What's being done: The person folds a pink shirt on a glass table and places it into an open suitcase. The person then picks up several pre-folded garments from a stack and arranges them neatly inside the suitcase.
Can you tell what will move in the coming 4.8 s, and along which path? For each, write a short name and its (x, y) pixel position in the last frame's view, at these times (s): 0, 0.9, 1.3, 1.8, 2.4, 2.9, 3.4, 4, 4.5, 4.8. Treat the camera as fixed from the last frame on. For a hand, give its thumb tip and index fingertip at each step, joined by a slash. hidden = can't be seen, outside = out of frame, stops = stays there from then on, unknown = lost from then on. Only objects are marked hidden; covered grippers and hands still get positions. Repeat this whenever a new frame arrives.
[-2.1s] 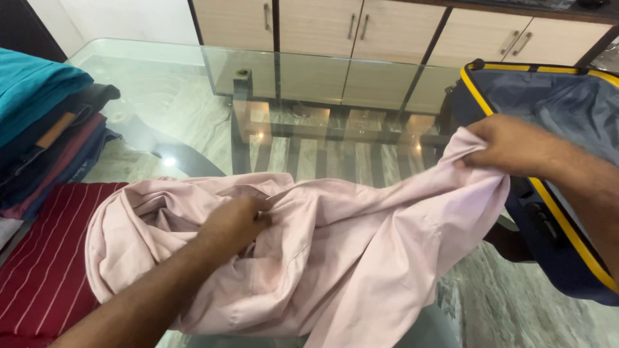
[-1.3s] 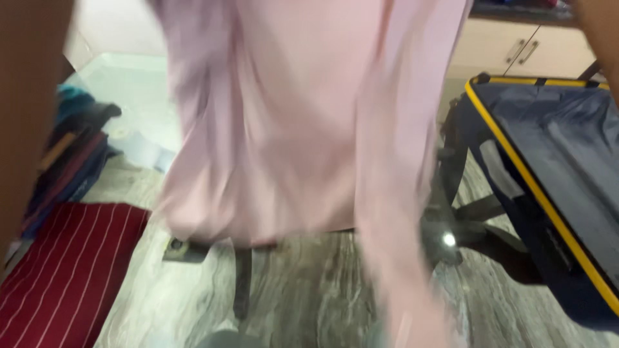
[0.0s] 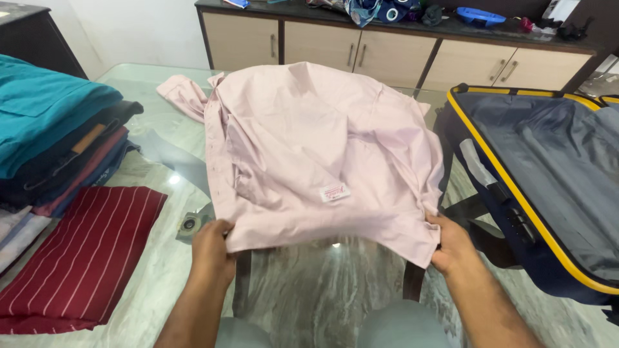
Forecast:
pink shirt: (319, 159) (315, 131) (311, 133) (312, 172) (308, 184) (307, 214) (323, 207) (333, 206) (335, 201) (329, 204)
left hand: (229, 222)/(231, 218) (309, 216)/(302, 180) (286, 172)/(287, 161) (306, 280)/(324, 259) (289, 296)/(306, 274) (263, 268)/(257, 242) (209, 161)/(213, 156) (294, 157)/(296, 145) (287, 129)/(274, 89) (298, 218)/(313, 198)
right hand: (425, 215)/(416, 207) (342, 221)/(349, 180) (381, 175)/(383, 165) (364, 286)/(343, 252) (364, 285)/(351, 268) (364, 289)/(361, 278) (357, 284)/(354, 269) (359, 284)/(355, 272) (357, 285)/(352, 271) (393, 293)/(374, 272)

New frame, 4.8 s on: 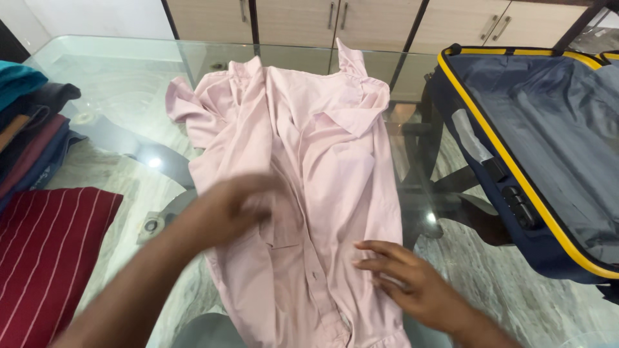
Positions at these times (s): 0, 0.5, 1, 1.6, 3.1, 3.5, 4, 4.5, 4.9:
pink shirt: (300, 198) (296, 219) (301, 243) (292, 199) (296, 237) (266, 250) (248, 244) (238, 242) (242, 240)
left hand: (265, 218)/(281, 193) outside/(293, 315) (254, 346)/(270, 326) (228, 140)/(213, 123) (336, 230)/(324, 188) (232, 183)/(278, 182) (227, 222)/(229, 200) (231, 205)/(204, 169) (271, 261)/(254, 201)
right hand: (375, 291)/(353, 269) outside/(345, 309) outside/(394, 336) (346, 142)/(345, 125) (415, 211)/(408, 209) (298, 192)/(301, 155) (301, 220)/(305, 181) (280, 159)/(274, 159) (293, 203)/(286, 189)

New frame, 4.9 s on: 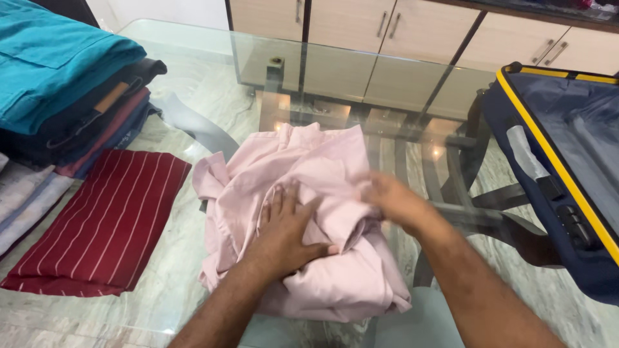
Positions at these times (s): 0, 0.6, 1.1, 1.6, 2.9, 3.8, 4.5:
pink shirt: (302, 222) (300, 225) (321, 228) (296, 225) (295, 220) (299, 230) (293, 228)
left hand: (329, 246)/(318, 187) (243, 197)/(226, 176) (341, 209)/(348, 185) (251, 263)/(213, 230) (199, 183)/(242, 186) (242, 202)/(234, 162) (266, 202)/(229, 158)
right hand: (355, 195)/(347, 181) (289, 232)/(292, 197) (319, 228)/(312, 210) (301, 219)/(300, 192) (265, 287)/(230, 250) (303, 181)/(285, 155) (317, 198)/(327, 157)

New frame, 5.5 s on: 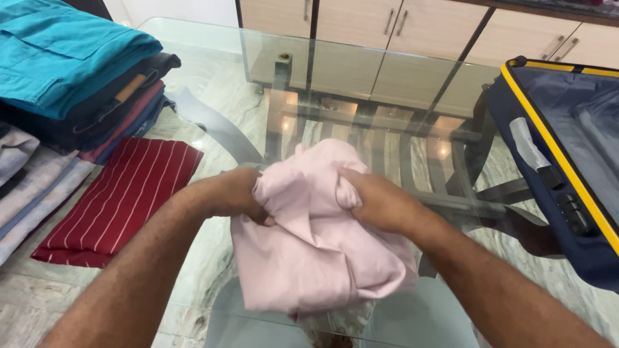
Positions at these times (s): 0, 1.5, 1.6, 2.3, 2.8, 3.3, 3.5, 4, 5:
pink shirt: (317, 232) (314, 216) (313, 220) (150, 222) (156, 215) (165, 206) (165, 206) (159, 205) (134, 209)
navy suitcase with yellow trim: (566, 159) (566, 159) (566, 159) hidden hidden (547, 110) (550, 127) (551, 153) (447, 195)
left hand: (273, 223)/(276, 197) (302, 189)/(281, 179) (297, 193)/(283, 178) (107, 243)/(51, 241) (179, 227)/(144, 180) (180, 219)/(132, 173) (178, 220)/(131, 175) (172, 214)/(128, 171) (203, 221)/(167, 195)
right hand: (348, 211)/(334, 170) (340, 212)/(373, 172) (337, 210)/(365, 169) (172, 172)/(164, 141) (213, 184)/(209, 148) (519, 149)/(556, 132) (518, 153)/(545, 145) (466, 171)/(481, 161) (442, 338)/(435, 308)

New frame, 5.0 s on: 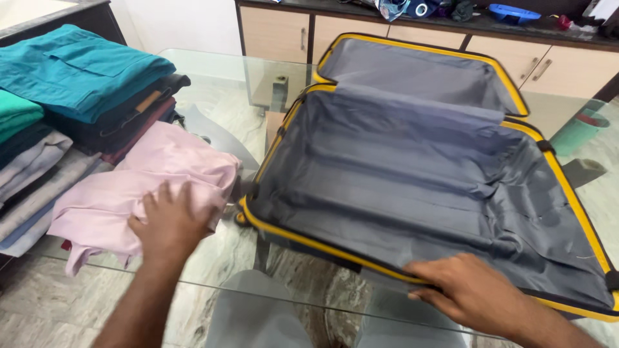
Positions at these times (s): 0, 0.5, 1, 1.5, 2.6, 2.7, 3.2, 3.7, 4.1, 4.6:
pink shirt: (155, 193) (166, 190) (171, 191) (157, 197) (227, 102) (269, 92) (343, 125) (331, 145) (336, 146) (333, 156)
maroon striped garment: (67, 245) (73, 249) (78, 254) (84, 258) (146, 70) (198, 48) (304, 86) (294, 101) (274, 108) (249, 117)
navy suitcase with yellow trim: (421, 184) (403, 179) stops
left hand: (212, 207)/(182, 185) (150, 188)/(114, 201) (153, 196)/(134, 210) (123, 200)/(129, 218) (159, 80)/(217, 90) (214, 66)/(259, 81) (315, 110)/(314, 118) (321, 132)/(309, 116) (317, 138)/(316, 99) (331, 160)/(322, 123)
right hand: (413, 298)/(409, 275) (387, 271)/(371, 242) (220, 177)/(219, 159) (188, 178)/(191, 187) (269, 83)/(268, 87) (315, 80)/(304, 91) (363, 122)/(356, 132) (350, 137)/(346, 149) (345, 141)/(374, 112) (341, 161)/(342, 132)

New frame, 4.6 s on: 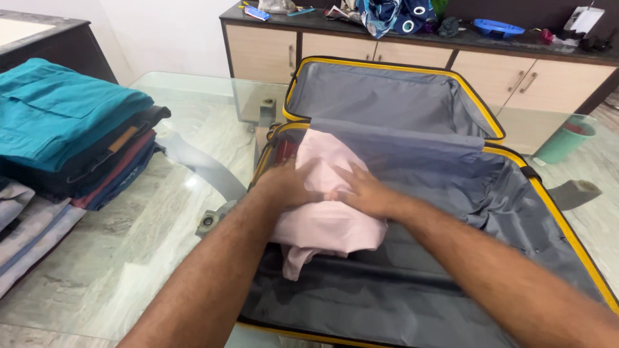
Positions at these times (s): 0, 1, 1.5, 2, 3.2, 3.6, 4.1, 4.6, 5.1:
pink shirt: (327, 198) (274, 197) stops
navy suitcase with yellow trim: (411, 217) (368, 204) (357, 205) (346, 217) stops
folded mint green garment: outside outside outside outside (40, 96) (330, 143) (365, 187) (359, 187) (361, 197)
left hand: (324, 199)/(313, 159) (226, 173)/(232, 154) (178, 171)/(164, 142) outside (88, 94)/(69, 55) (325, 158)/(334, 132) (332, 230)/(342, 185) (317, 241)/(333, 193) (230, 198)/(234, 177)
right hand: (335, 198)/(334, 166) (484, 207)/(489, 172) (443, 203)/(452, 166) (296, 204)/(280, 174) (290, 161)/(271, 161) (380, 122)/(346, 134) (379, 188)/(389, 164) (358, 230)/(352, 182) (345, 216)/(343, 169)

